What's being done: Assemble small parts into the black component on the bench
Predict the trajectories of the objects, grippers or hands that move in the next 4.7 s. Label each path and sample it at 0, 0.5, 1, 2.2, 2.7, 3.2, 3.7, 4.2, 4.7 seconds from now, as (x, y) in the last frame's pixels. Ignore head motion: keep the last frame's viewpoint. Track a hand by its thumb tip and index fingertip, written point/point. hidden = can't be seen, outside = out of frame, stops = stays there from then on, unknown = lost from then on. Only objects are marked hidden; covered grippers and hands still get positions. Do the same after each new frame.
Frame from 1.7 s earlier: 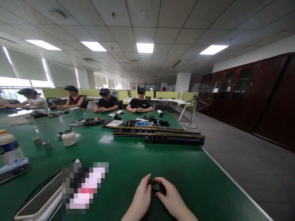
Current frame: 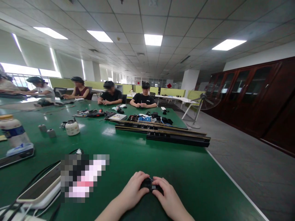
small gray scroll wheel: (153, 186) (157, 182) (167, 174) (174, 169) (176, 169) (175, 170) (173, 171) (166, 174) (156, 183)
right hand: (155, 191)/(151, 187) (158, 184)/(155, 181) (168, 175)/(166, 172) (178, 170)/(176, 167) (179, 170)/(177, 167) (178, 170)/(177, 167) (176, 171)/(175, 168) (168, 176)/(167, 171) (157, 187)/(155, 182)

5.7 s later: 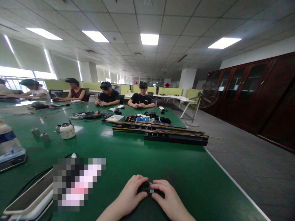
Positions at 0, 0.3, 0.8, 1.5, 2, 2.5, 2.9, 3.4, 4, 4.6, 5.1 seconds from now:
small gray scroll wheel: (152, 189) (152, 189) (151, 189) (152, 189) (151, 188) (151, 188) (152, 188) (151, 188) (152, 190) (152, 189) (156, 184)
right hand: (153, 194)/(150, 188) (153, 195)/(150, 189) (155, 197)/(151, 188) (155, 195)/(151, 189) (163, 190)/(157, 180) (164, 189)/(157, 181) (164, 187)/(158, 181) (156, 192)/(153, 183) (155, 197)/(151, 191) (154, 194)/(151, 190) (157, 187)/(155, 183)

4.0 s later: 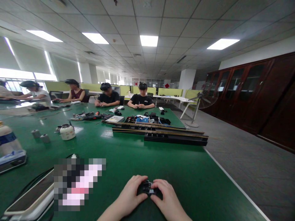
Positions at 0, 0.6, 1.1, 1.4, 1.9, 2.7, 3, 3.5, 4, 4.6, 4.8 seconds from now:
small gray scroll wheel: (151, 190) (151, 189) (155, 184) (159, 179) (162, 176) (166, 173) (167, 173) (167, 174) (165, 175) (152, 184) (151, 186)
right hand: (154, 197)/(151, 191) (153, 194)/(150, 190) (157, 187)/(155, 183) (159, 182)/(158, 175) (163, 178)/(162, 171) (169, 173)/(168, 168) (170, 173)/(169, 169) (170, 173)/(169, 170) (167, 174)/(166, 171) (154, 189)/(151, 184) (153, 190)/(150, 188)

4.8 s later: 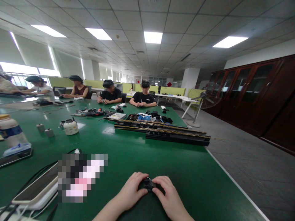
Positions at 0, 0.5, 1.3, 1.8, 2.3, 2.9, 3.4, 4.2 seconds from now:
right hand: (155, 188)/(152, 185) (154, 191)/(150, 185) (159, 182)/(156, 177) (164, 175)/(162, 172) (164, 175)/(161, 174) (157, 185)/(156, 178) (155, 193)/(152, 184) (156, 187)/(155, 182)

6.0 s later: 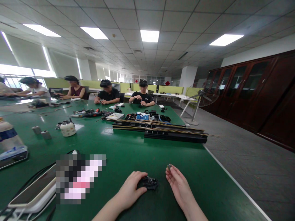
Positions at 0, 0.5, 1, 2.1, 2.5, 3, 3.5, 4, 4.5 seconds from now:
small gray scroll wheel: (169, 166) (170, 166) (170, 167) (164, 168) (155, 177) (151, 183) (151, 184) (150, 185) (150, 183)
right hand: (171, 167)/(170, 165) (172, 167)/(170, 165) (172, 168)/(170, 165) (167, 170)/(165, 166) (156, 180)/(155, 174) (152, 189)/(149, 183) (151, 189)/(149, 183) (152, 191)/(149, 185) (154, 189)/(151, 176)

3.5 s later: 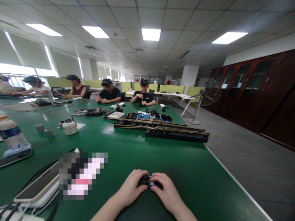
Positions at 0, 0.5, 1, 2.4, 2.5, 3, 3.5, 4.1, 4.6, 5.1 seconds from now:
right hand: (152, 187)/(150, 181) (152, 189)/(149, 183) (155, 188)/(152, 174) (157, 185)/(154, 172) (157, 184)/(154, 172) (157, 185)/(155, 175) (158, 184)/(156, 174) (155, 185)/(154, 177) (154, 187)/(153, 180) (154, 185)/(152, 181)

